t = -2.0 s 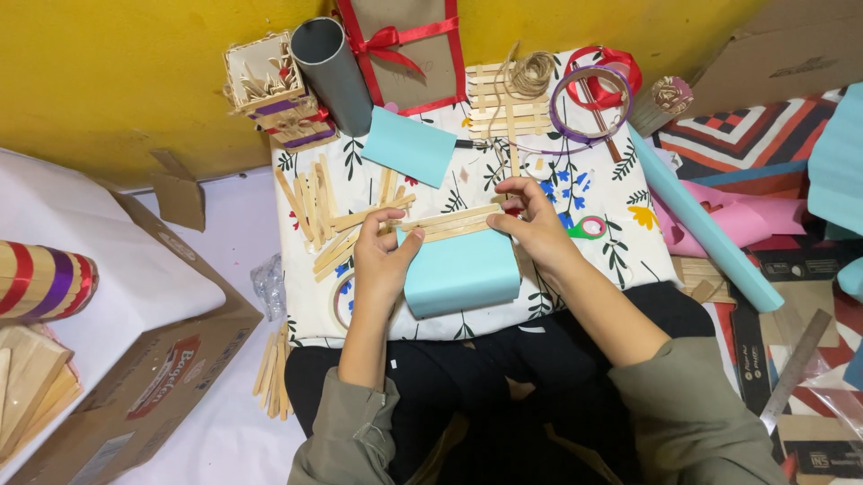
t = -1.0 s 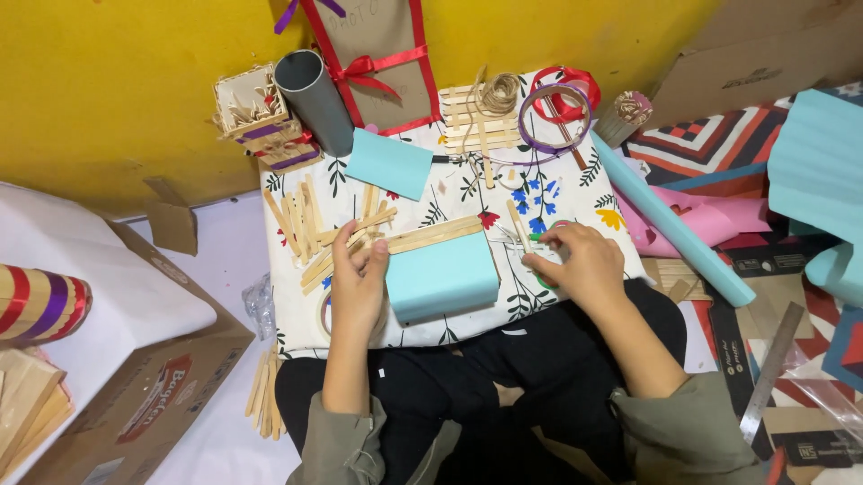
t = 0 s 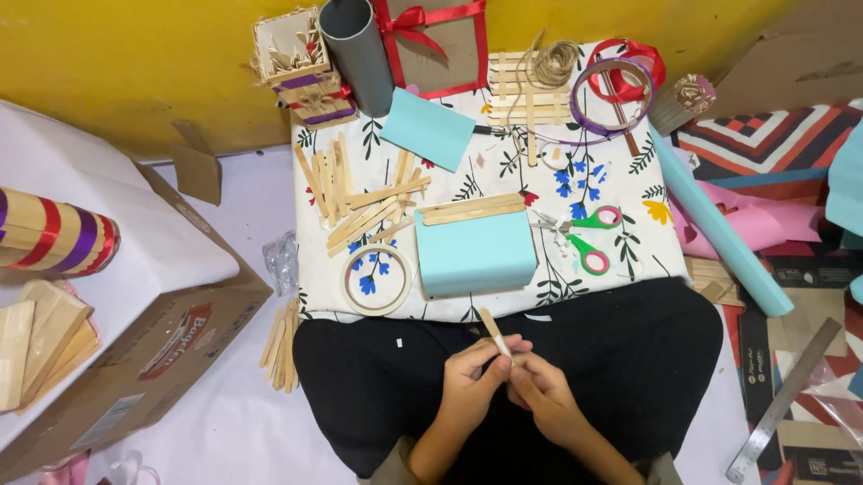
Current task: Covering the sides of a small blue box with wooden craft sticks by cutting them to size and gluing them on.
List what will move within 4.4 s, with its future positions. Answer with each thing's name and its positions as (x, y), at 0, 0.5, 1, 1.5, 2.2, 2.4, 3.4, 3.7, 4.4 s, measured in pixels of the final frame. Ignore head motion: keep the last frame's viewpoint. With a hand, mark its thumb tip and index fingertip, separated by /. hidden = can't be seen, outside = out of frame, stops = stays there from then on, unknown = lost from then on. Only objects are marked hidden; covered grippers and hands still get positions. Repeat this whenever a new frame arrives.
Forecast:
left hand: (510, 361)/(520, 342) (486, 356)/(485, 337) (500, 372)/(498, 349) (499, 369)/(500, 351) (492, 365)/(493, 346) (493, 365)/(495, 342) (482, 359)/(487, 339) stops
right hand: (514, 374)/(501, 374) (525, 352)/(536, 338) (504, 352)/(527, 348) (502, 353)/(524, 346) (505, 340)/(516, 329) (497, 344)/(508, 332) (500, 335)/(514, 323) (497, 339)/(513, 321) (502, 330)/(513, 320)

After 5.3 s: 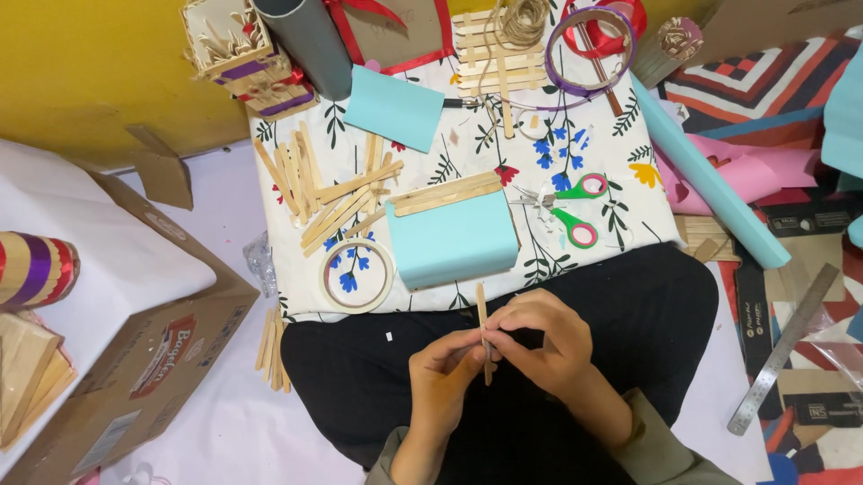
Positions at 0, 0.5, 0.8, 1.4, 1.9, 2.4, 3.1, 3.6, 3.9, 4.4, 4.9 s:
small blue box: (452, 232) (452, 232) (452, 232) (452, 232) (452, 232) (453, 239) (460, 259) stops
wooden craft stick with tape: (484, 334) (434, 316) (404, 317) (441, 325) (483, 220) (457, 221) (466, 258) (467, 262) (467, 263) (465, 262) (462, 257)
left hand: (484, 353)/(485, 334) (436, 331)/(433, 305) (405, 329)/(404, 302) (444, 333)/(438, 310) (382, 261)/(378, 246) (438, 248)/(427, 234) (441, 278)/(437, 258) stops
right hand: (487, 337)/(503, 325) (482, 366)/(492, 372) (592, 260)/(589, 255) (494, 348)/(497, 336) (541, 216)/(536, 218) (512, 213)/(509, 211) (521, 245)/(518, 245) (525, 250)/(524, 249) (524, 247)/(523, 247) (517, 241)/(511, 207) (515, 238)/(506, 207)

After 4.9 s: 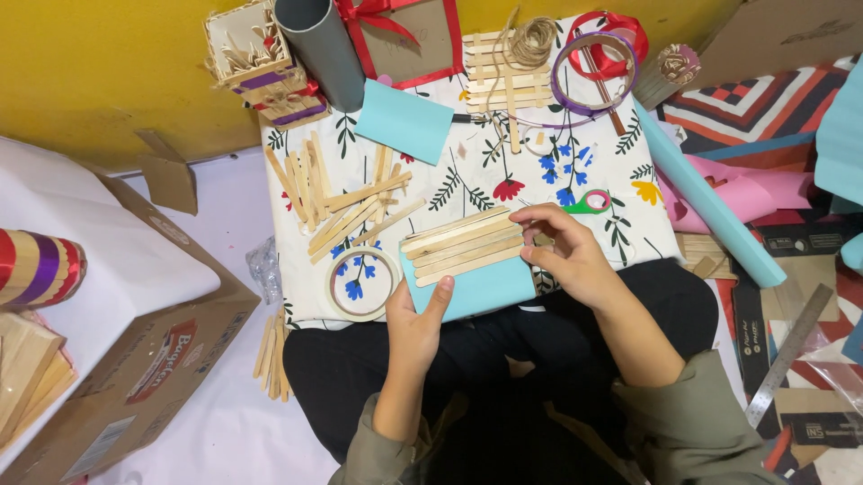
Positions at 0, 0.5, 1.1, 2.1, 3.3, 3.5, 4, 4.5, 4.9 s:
small blue box: (468, 264) (461, 255) (456, 252) (444, 253) (449, 255) (455, 250) stops
wooden craft stick with tape: (469, 267) (459, 240) (453, 232) (444, 234) (450, 236) stops
left hand: (446, 280)/(442, 268) (439, 254)/(434, 251) (438, 245)/(434, 250) (422, 230)/(426, 250) (416, 215)/(420, 243) (413, 216)/(418, 245) (407, 219)/(422, 239) stops
right hand: (521, 249)/(513, 218) (505, 224)/(488, 201) (486, 217)/(479, 194) (448, 307)/(447, 220) (461, 329)/(448, 251) (503, 314)/(605, 243) (533, 342)/(679, 306) (549, 343)/(700, 292) (536, 364)/(695, 304)

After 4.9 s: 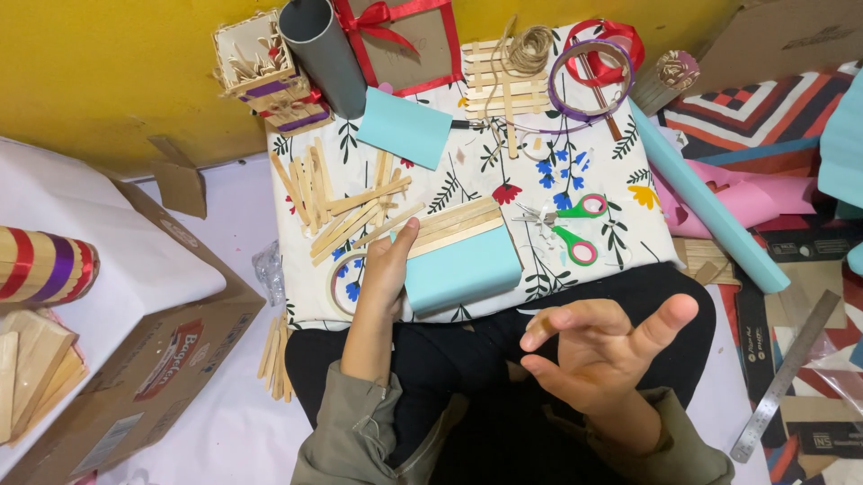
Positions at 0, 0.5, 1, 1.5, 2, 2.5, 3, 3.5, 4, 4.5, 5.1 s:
small blue box: (460, 256) (459, 256) (459, 254) (455, 254) (459, 252) (452, 221) (459, 225) (459, 225) (461, 203) (461, 180) (461, 180)
wooden craft stick with tape: (456, 237) (456, 238) (457, 237) (452, 235) (455, 233) (451, 196) (455, 201) (455, 201) (460, 178) (459, 150) (459, 150)
plain wooden craft sticks: hidden hidden hidden hidden hidden hidden hidden (279, 255) (394, 239) (487, 278) (486, 284)
left hand: (411, 224)/(425, 243) (418, 230)/(425, 247) (421, 238)/(426, 244) (425, 240)/(423, 259) (417, 276)/(420, 262) (441, 250)/(433, 242) (329, 252)/(330, 240) (285, 237)/(282, 232) (408, 253)/(421, 251) (466, 294)/(484, 305) (453, 297)/(467, 310)
right hand: (532, 365)/(684, 305) (532, 364)/(679, 309) (534, 349)/(662, 285) (488, 261)/(487, 217) (494, 296)/(531, 211) (493, 282)/(512, 219) (654, 262)/(660, 248) (622, 264)/(624, 254) (494, 264)/(518, 214) (497, 296)/(492, 270) (509, 277)/(506, 273)

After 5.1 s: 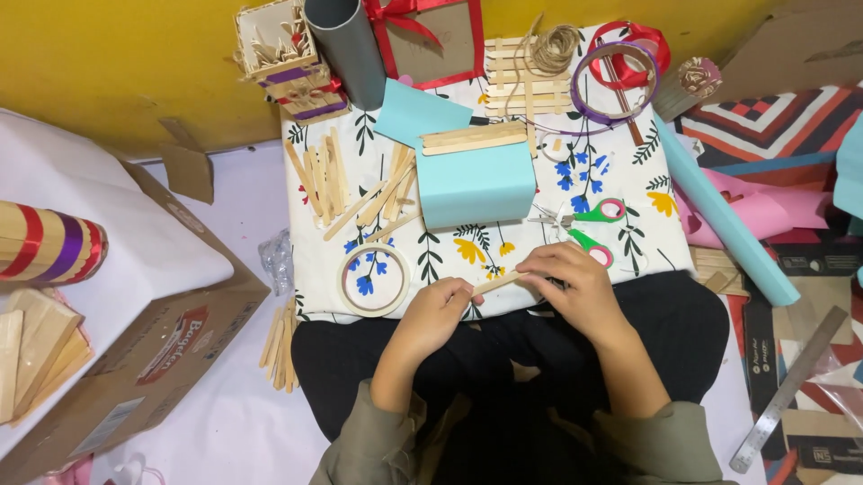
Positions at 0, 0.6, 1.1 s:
plain wooden craft sticks: (498, 282) (505, 282) (502, 261)
left hand: (464, 293)/(476, 307) (451, 301)/(461, 297) (459, 293)/(470, 268)
right hand: (522, 275)/(519, 271) (550, 273)/(550, 267) (540, 265)/(541, 251)

